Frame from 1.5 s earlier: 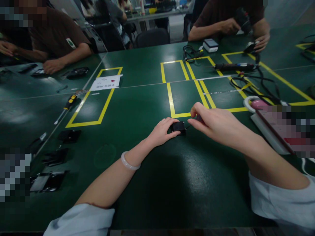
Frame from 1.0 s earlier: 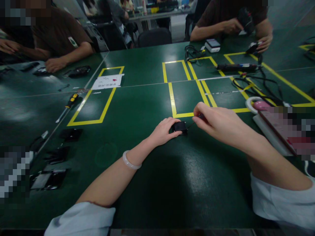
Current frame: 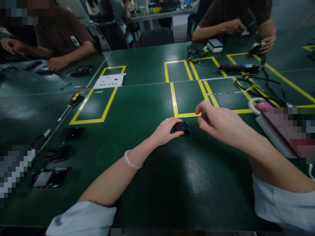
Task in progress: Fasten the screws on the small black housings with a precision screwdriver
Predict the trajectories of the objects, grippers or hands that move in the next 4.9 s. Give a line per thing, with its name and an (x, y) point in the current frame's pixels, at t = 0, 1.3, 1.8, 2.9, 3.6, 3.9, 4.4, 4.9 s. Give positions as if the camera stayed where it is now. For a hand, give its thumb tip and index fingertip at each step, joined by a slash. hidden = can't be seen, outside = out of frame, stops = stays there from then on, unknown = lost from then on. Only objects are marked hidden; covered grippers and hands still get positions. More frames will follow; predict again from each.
right hand: (199, 119)/(197, 113) (195, 120)/(198, 117) (195, 120)/(198, 117) (196, 118)/(200, 117) (195, 118)/(199, 118) (197, 118)/(196, 116) (196, 118)/(198, 116) (197, 120)/(205, 121)

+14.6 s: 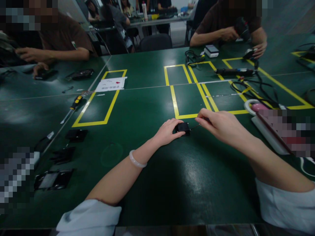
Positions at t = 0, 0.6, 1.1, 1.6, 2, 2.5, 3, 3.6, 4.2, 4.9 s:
right hand: (197, 121)/(199, 121) (198, 120)/(200, 120) (199, 119)/(200, 118) stops

